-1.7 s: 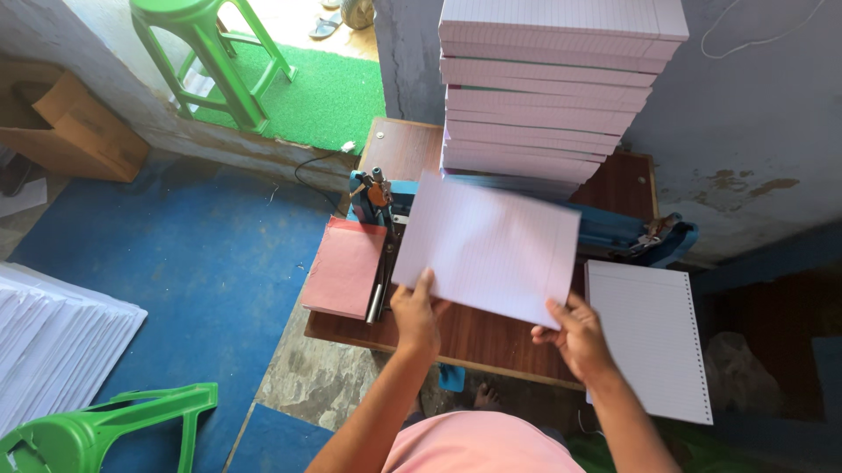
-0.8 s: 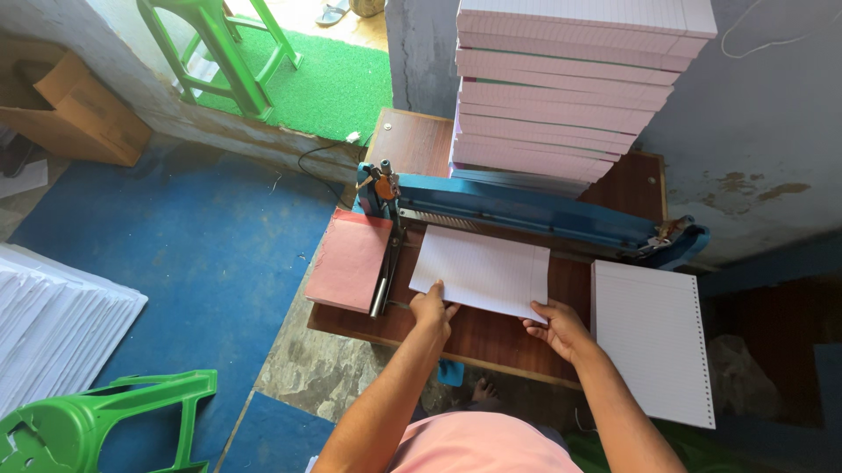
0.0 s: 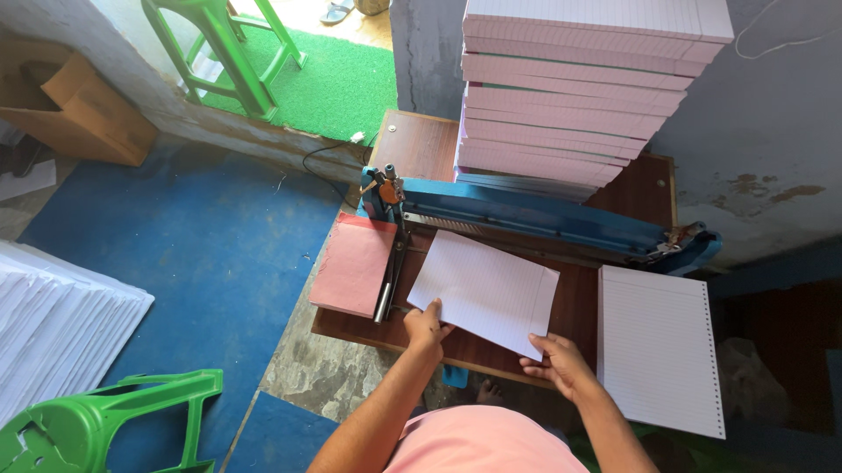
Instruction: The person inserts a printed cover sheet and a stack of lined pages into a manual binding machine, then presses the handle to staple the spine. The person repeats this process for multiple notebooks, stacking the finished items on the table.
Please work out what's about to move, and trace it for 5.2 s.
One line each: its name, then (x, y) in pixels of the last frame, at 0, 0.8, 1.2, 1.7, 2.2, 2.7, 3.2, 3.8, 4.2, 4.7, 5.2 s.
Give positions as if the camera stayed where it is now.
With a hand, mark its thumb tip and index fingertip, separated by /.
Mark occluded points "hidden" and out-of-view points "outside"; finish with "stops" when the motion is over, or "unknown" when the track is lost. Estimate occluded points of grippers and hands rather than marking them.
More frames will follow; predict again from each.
bunch of lined pages: (484, 290) (483, 290) (483, 282) (479, 278) stops
left hand: (437, 298)/(440, 302) (438, 299)/(441, 301) (439, 291)/(442, 294) (435, 283)/(437, 287) (429, 280)/(432, 285) (431, 279)/(431, 281) (447, 291)/(440, 294) (444, 297)/(441, 298) (439, 299)/(441, 298) stops
right hand: (532, 333)/(527, 339) (544, 297)/(559, 270) (543, 285)/(557, 257) (536, 275)/(554, 252) (530, 288)/(529, 300) (530, 299)/(528, 300) (528, 299)/(527, 298) (520, 321)/(529, 291) stops

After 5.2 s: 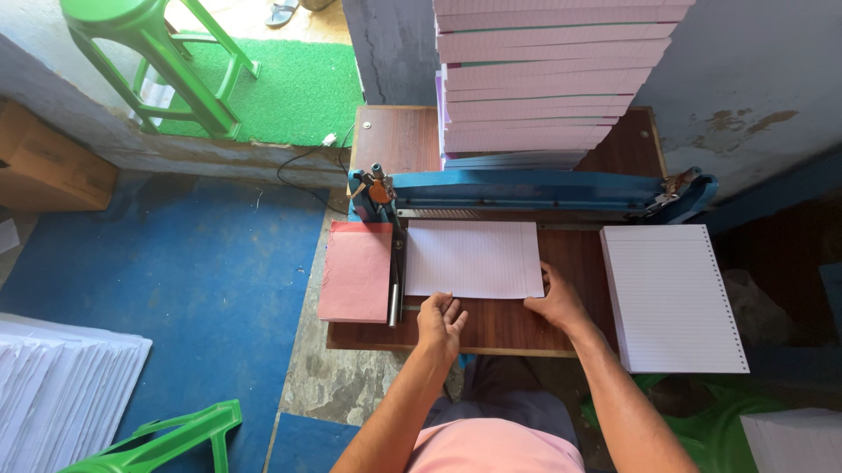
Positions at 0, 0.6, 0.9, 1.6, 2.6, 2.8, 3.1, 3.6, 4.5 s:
bunch of lined pages: (474, 259) (474, 260) (474, 259) (473, 261) (528, 263) (577, 249) (588, 276) (647, 307) (648, 305)
left hand: (444, 294)/(445, 293) (447, 296)/(449, 294) (446, 294)/(447, 293) (452, 314)/(447, 303) (507, 274)/(524, 252) (520, 247)/(526, 232) (536, 263)/(532, 254) (590, 300)/(586, 297) (585, 299)/(577, 288)
right hand: (526, 301)/(536, 261) (526, 301)/(539, 262) (522, 298)/(535, 260) (531, 287)/(526, 284) (563, 281)/(556, 264) (578, 274)/(566, 255) (629, 289)/(622, 276) (691, 309)/(685, 300) (679, 300)/(679, 294)

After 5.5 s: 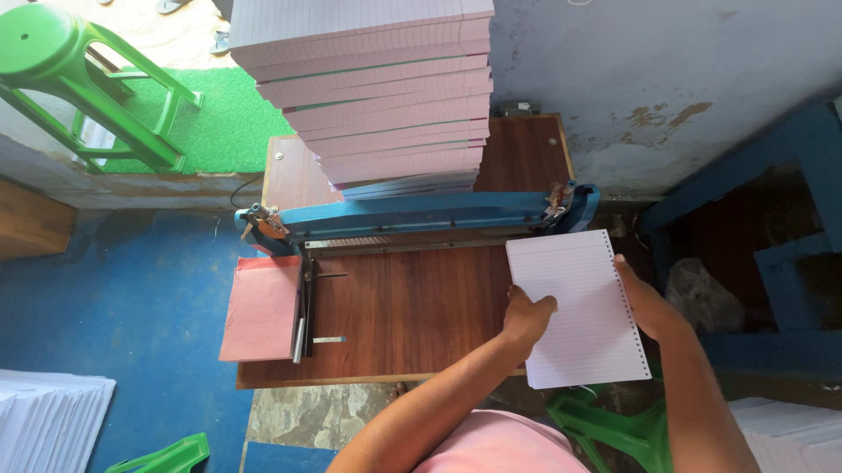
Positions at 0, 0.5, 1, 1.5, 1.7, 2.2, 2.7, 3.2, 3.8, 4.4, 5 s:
bunch of lined pages: hidden hidden (366, 2) (366, 2) (366, 2) outside outside outside outside outside (391, 52)
left hand: (553, 306)/(522, 290) (551, 306)/(532, 291) (512, 270)/(491, 255) (456, 228)/(446, 229) (446, 214)/(437, 213) (448, 227)/(442, 224) (450, 235)/(443, 231) (446, 240)/(439, 237) (421, 130)/(440, 131) (402, 40)/(424, 58) (352, 82)/(365, 82)
right hand: (616, 259)/(612, 275) (607, 261)/(610, 273) (618, 228)/(632, 225) (529, 70)/(539, 55) (510, 25)/(514, 7) (498, 3)/outside outside outside (481, 31)/(494, 42) (550, 17)/(531, 35) (518, 80)/(509, 77)

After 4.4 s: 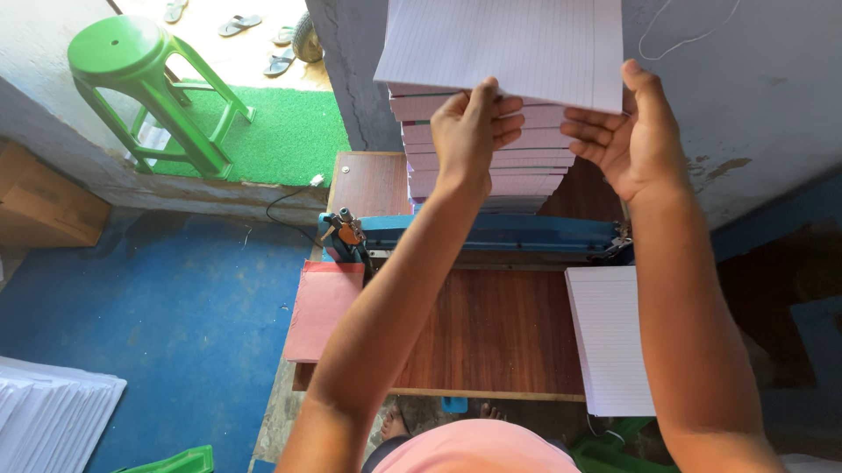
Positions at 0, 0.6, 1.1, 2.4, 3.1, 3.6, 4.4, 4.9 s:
bunch of lined pages: (504, 39) (502, 90) (477, 237) (460, 303) (440, 299) (438, 298) (447, 298) (449, 297)
left hand: (488, 81)/(504, 98) (440, 113)/(445, 114) (413, 281)/(421, 269) (427, 322)/(437, 323) (409, 315)/(413, 315) (410, 321)/(409, 327) (422, 327)/(420, 327) (422, 327)/(424, 326)
right hand: (630, 74)/(604, 87) (594, 125)/(580, 122) (542, 291)/(527, 282) (527, 327)/(519, 332) (505, 320)/(496, 326) (501, 317)/(493, 324) (500, 335)/(518, 309) (499, 332)/(516, 306)

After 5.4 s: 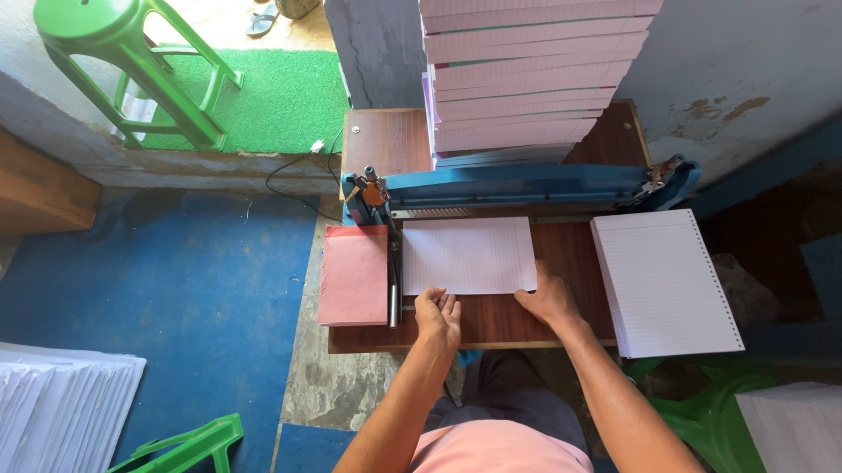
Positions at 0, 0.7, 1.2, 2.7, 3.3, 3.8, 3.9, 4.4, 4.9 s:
bunch of lined pages: (467, 256) (470, 256) (468, 258) (489, 246) (544, 264) (628, 295) stops
left hand: (438, 289)/(440, 291) (441, 288)/(442, 291) (436, 296)/(442, 293) (478, 247)/(483, 236) (496, 260)/(498, 257) (575, 283)/(574, 285) (580, 282)/(579, 286) (577, 284)/(570, 277) (587, 289)/(570, 279)
right hand: (518, 288)/(534, 262) (520, 289)/(536, 263) (530, 279)/(529, 274) (530, 271)/(524, 249) (597, 270)/(591, 262) (678, 297)/(672, 290) (682, 297)/(677, 291) (673, 297)/(676, 287) (668, 286)/(674, 285)

